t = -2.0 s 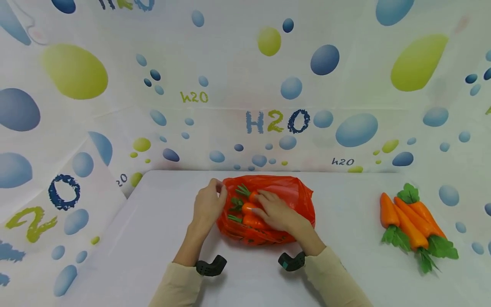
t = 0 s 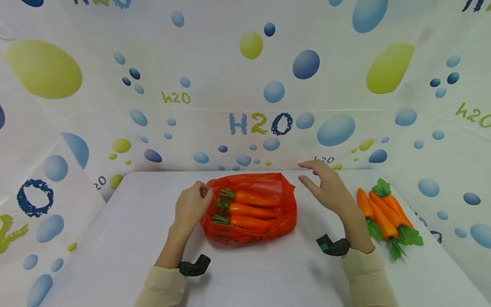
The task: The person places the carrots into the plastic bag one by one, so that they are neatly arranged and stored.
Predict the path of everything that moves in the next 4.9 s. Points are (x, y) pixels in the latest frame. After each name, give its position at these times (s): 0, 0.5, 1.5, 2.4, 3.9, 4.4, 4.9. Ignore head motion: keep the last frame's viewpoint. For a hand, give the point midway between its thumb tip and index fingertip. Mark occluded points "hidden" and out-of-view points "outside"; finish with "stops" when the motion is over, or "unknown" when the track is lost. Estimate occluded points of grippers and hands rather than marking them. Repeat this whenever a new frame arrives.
orange carrot with broad green leaves: (365, 205) (365, 205) (365, 205) (360, 209) (346, 193) (337, 179) (329, 165)
right hand: (293, 173) (320, 166) (349, 180) (352, 197) (344, 202) (335, 188) (326, 174)

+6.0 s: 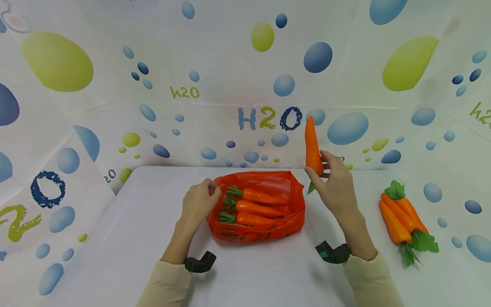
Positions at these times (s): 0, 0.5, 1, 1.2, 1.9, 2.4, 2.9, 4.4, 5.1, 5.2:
orange carrot with broad green leaves: (313, 150) (290, 156) (275, 166) (268, 171) (253, 190) (255, 196) (256, 197) (262, 201) stops
right hand: (307, 161) (286, 169) (272, 177) (267, 181) (256, 198) (261, 202) (264, 203) (276, 185) (300, 173) (304, 172)

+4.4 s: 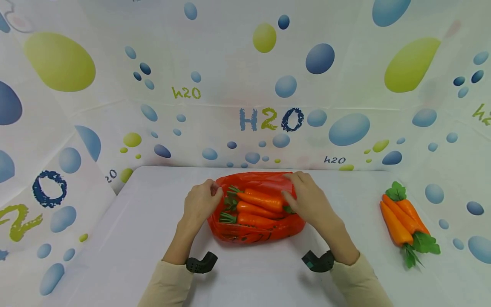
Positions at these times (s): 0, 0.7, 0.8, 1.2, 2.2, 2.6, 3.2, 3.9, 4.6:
right hand: (278, 185) (302, 174) (305, 173) (321, 168) (351, 167) (354, 171) (358, 177) (367, 183) (372, 196)

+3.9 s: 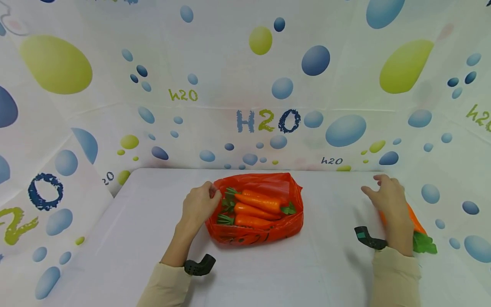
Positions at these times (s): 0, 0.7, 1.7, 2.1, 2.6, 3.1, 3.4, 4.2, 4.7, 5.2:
light orange carrot with thin green stems: (383, 219) (383, 219) (383, 221) (380, 221) (375, 220) (376, 220) (374, 217) (374, 216) (373, 213) (370, 206)
right hand: (364, 184) (368, 196) (373, 209) (368, 210) (362, 206) (366, 213) (365, 210) (365, 215) (363, 210) (362, 203)

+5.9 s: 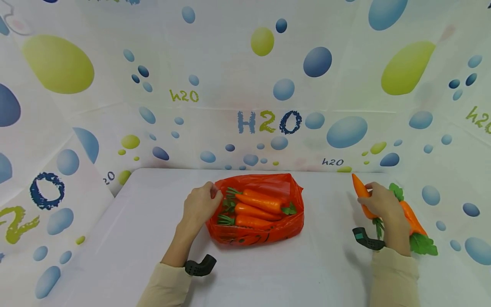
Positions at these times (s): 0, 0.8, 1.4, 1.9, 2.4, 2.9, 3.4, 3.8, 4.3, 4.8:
light orange carrot with thin green stems: (364, 198) (355, 187) (343, 181) (336, 174) (327, 168) (310, 165) (295, 169) (286, 171) (259, 185) (251, 196)
right hand: (357, 195) (347, 185) (336, 179) (329, 173) (320, 167) (303, 168) (288, 172) (278, 175) (254, 190) (246, 200)

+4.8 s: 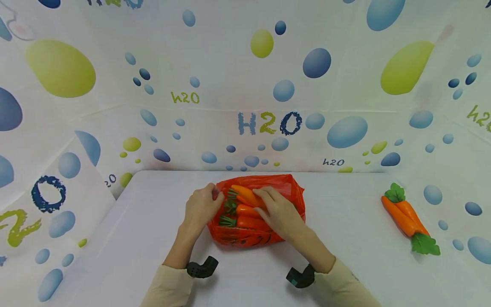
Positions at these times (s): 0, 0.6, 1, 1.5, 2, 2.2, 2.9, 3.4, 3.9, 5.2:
light orange carrot with thin green stems: (252, 197) (252, 208) (253, 210) (254, 212) (256, 213) (257, 213) (260, 214) stops
right hand: (247, 201) (247, 212) (251, 214) (253, 215) (255, 214) (256, 211) (264, 197) (273, 188) (290, 180) (342, 167)

